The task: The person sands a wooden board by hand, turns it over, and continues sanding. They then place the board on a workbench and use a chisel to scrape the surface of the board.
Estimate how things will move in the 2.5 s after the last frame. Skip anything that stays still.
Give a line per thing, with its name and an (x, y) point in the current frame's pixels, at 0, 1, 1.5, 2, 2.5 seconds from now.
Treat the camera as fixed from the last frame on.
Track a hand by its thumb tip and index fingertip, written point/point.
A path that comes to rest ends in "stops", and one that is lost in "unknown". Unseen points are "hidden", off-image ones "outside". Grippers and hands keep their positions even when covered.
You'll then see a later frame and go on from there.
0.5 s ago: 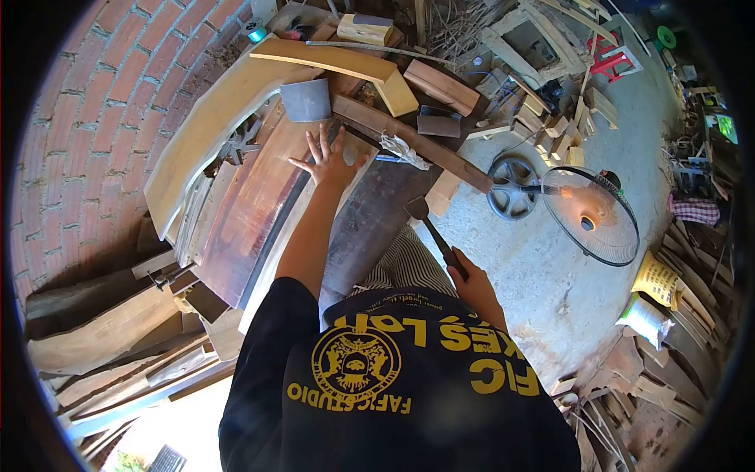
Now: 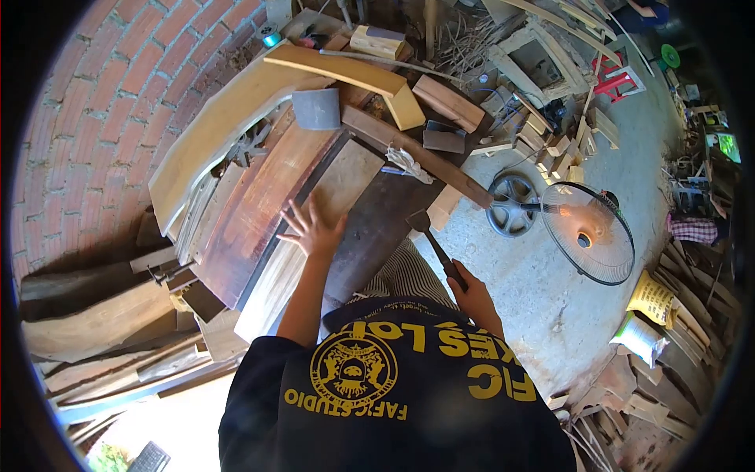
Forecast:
wide-bladed chisel with dark handle: (438, 249) (419, 251) (350, 228) (340, 222) (346, 226)
left hand: (345, 215)/(311, 193) (313, 224)/(284, 210) (277, 229)/(256, 232) stops
right hand: (451, 281)/(456, 262) (437, 283)/(442, 258) (372, 256)/(369, 230) (362, 248)/(360, 225) (369, 254)/(367, 230)

